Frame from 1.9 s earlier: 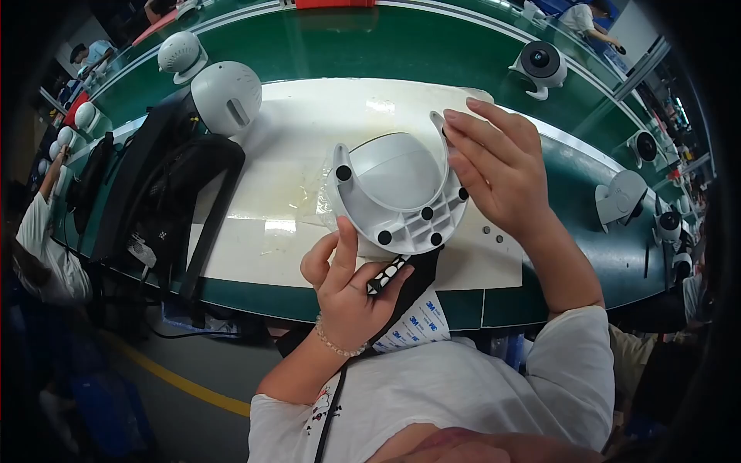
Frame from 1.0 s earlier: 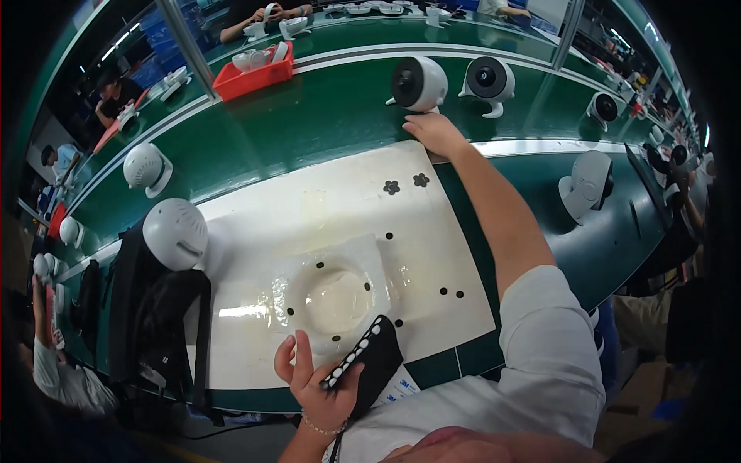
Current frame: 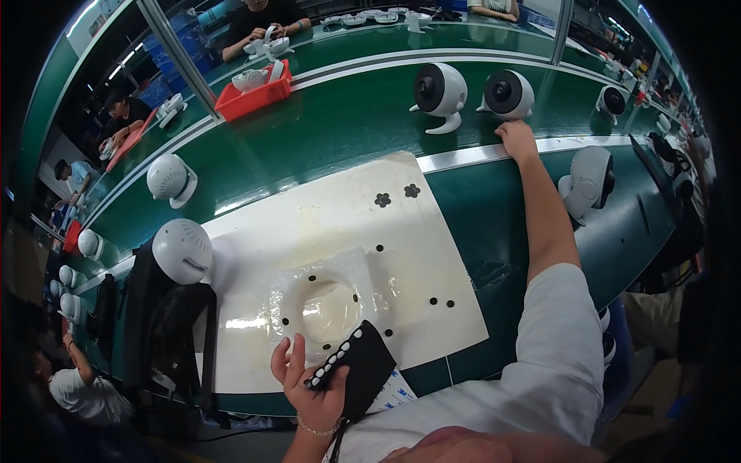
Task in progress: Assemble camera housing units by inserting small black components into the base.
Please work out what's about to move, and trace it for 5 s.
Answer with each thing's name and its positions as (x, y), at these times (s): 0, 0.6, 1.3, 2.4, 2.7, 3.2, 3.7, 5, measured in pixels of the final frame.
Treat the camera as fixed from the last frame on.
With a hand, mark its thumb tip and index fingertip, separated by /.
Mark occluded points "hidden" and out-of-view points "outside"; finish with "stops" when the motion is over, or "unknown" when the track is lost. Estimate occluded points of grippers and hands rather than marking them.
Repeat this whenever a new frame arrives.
white camera with crescent base: (507, 95) (455, 187) (297, 326) stops
black adhesive pad sheet: (360, 366) (364, 369) (353, 383) (357, 382) (357, 385) (356, 378) (355, 376) (356, 368)
left hand: (346, 366)/(332, 366) (356, 372)/(336, 367) (348, 393)/(333, 391) (358, 389)/(341, 389) (361, 393)/(341, 392) (359, 391)/(337, 390) (355, 374)/(335, 370) (354, 368)/(340, 367)
right hand: (497, 130)/(501, 126) (505, 89)/(486, 93) (391, 376)/(388, 341) (385, 379)/(368, 384) (383, 372)/(373, 372) (403, 404)/(394, 415) (373, 345)/(353, 332) (358, 326)/(341, 294)

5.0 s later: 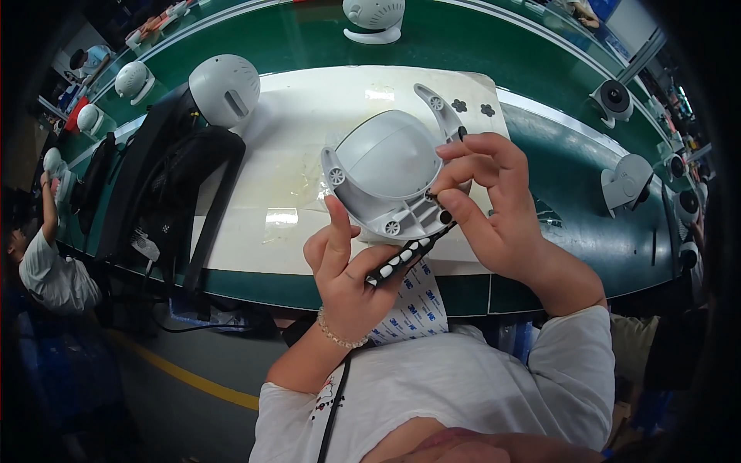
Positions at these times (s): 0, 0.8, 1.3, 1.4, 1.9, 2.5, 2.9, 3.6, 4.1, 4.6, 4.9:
white camera with crescent base: (396, 166) (396, 161) (401, 164) (400, 164) (397, 164) (395, 162) (401, 165) (400, 165) (401, 167) (402, 164) (384, 180)
black adhesive pad sheet: (408, 259) (404, 261) (405, 261) (404, 261) (403, 260) (400, 263) (391, 264) (404, 260) (408, 262) stops
left hand: (401, 259)/(392, 252) (401, 258)/(392, 250) (395, 260)/(397, 250) (393, 260)/(395, 250) (397, 255)/(397, 244) (398, 254)/(400, 243) (391, 257)/(395, 242) (410, 260)/(397, 247) (416, 271)/(395, 258) (418, 266)/(395, 255) (421, 264)/(397, 254)
right hand: (451, 196)/(466, 144) (448, 195)/(450, 165) (463, 214)/(440, 196) (472, 216)/(441, 194) (447, 233)/(451, 220) (420, 244)/(412, 223) (424, 264)/(416, 259) (437, 264)/(439, 273) (453, 257)/(485, 233) (450, 251)/(477, 249) (366, 175)/(336, 101)

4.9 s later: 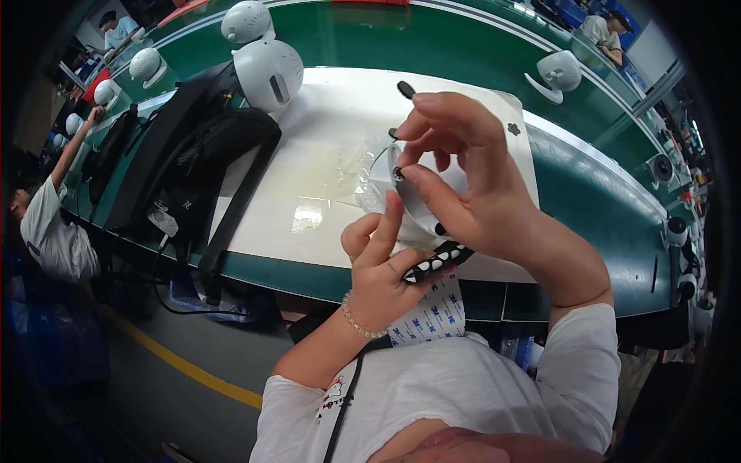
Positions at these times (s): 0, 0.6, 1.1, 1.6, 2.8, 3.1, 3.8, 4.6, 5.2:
white camera with crescent base: (434, 179) (435, 153) (422, 181) (401, 190) (434, 173) (434, 175) (439, 172) (440, 170) (575, 91)
white camera with crescent base: (558, 74) (558, 74) (558, 74) (605, 85) (609, 196) stops
black adhesive pad sheet: (437, 264) (433, 264) (431, 265) (416, 273) (429, 263) (428, 264) (428, 264) (429, 261) (438, 255)
left hand: (445, 265)/(425, 255) (421, 267)/(428, 241) (418, 274)/(403, 261) (408, 278)/(378, 272) (425, 262)/(410, 251) (424, 260)/(405, 252) (426, 260)/(407, 251) (427, 259)/(406, 250) (429, 263)/(417, 246)
right hand: (416, 173)/(417, 99) (405, 240)/(356, 230) (548, 113)/(556, 92) (541, 97)/(554, 78) (504, 193)/(520, 136) (507, 204)/(521, 159) (486, 122)/(482, 123) (472, 120)/(455, 144) (540, 102)/(542, 103)

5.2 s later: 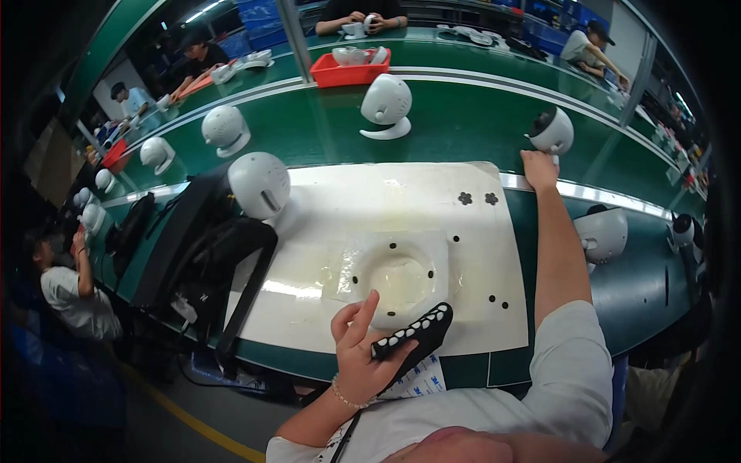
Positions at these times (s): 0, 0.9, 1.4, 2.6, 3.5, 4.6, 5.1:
white camera with crescent base: (551, 131) (568, 180) stops
white camera with crescent base: (386, 104) (417, 164) (394, 259) (394, 259) (396, 262) (399, 266) (388, 258)
black adhesive pad sheet: (417, 336) (410, 340) (409, 341) (405, 347) (398, 340) (402, 345) (405, 344)
left hand: (410, 343)/(396, 330) (406, 345)/(391, 333) (403, 348)/(383, 343) (407, 349)/(398, 342) (395, 337)/(393, 320) (393, 350)/(399, 325) (394, 347)/(401, 324)
right hand: (521, 154)/(524, 153) (448, 122)/(446, 137) (464, 290)/(454, 252) (437, 353)/(435, 349) (449, 304)/(442, 267) (449, 303)/(427, 279) (397, 312)/(397, 304)

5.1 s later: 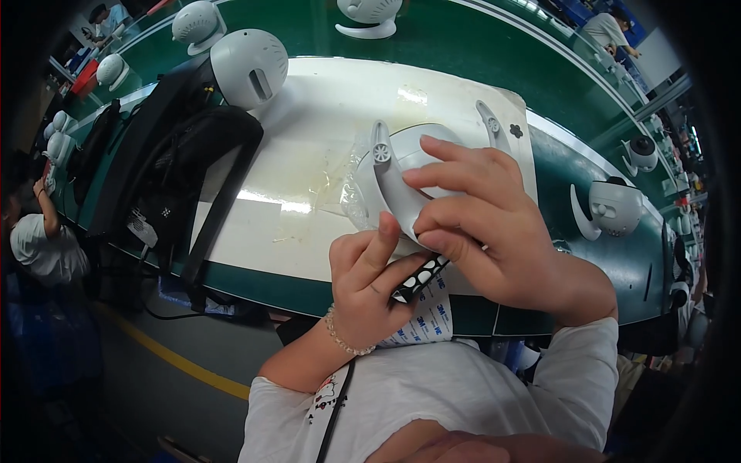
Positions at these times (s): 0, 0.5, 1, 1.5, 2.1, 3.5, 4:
white camera with crescent base: (424, 168) (433, 178) (439, 179) (436, 180) (405, 195) (462, 171) (467, 176)
black adhesive pad sheet: (420, 279) (417, 279) (401, 288) (403, 278) (426, 273) (416, 278) (416, 273)
left hand: (404, 281)/(422, 254) (408, 282)/(423, 255) (408, 278)/(418, 256) (411, 278)/(407, 259) (430, 277)/(414, 263) (425, 279)/(407, 264) (422, 277)/(402, 264)
right hand: (436, 240)/(437, 229) (455, 284)/(454, 264) (433, 309)/(431, 308) (430, 318)/(440, 325) (417, 156)/(416, 32) (505, 155)/(524, 88) (511, 196)/(511, 194)

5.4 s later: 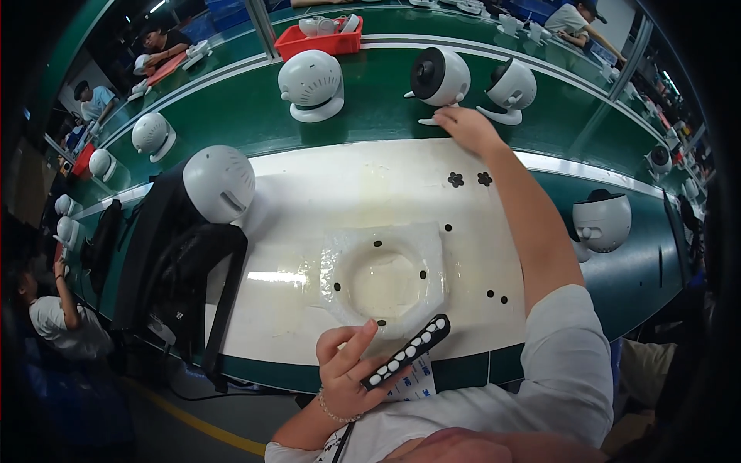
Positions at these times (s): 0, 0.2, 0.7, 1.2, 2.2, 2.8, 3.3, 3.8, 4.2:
white camera with crescent base: (511, 88) (518, 87) (502, 153) (378, 284) (379, 276) (379, 276) (379, 276) (383, 278) (379, 288)
left hand: (403, 364)/(389, 355) (405, 366)/(385, 357) (403, 359)/(388, 354) (404, 359)/(393, 350) (391, 354)/(391, 345) (392, 359)/(395, 348) (394, 363)/(398, 352) (390, 356)/(402, 337) (395, 350)/(397, 338)
right hand: (446, 117)/(447, 115) (490, 113)/(499, 106) (520, 113)/(525, 123) (416, 222)/(404, 217) (446, 343)/(445, 335) (439, 357)/(430, 357) (432, 395)/(432, 408) (446, 328)/(426, 326) (438, 309)/(431, 271)

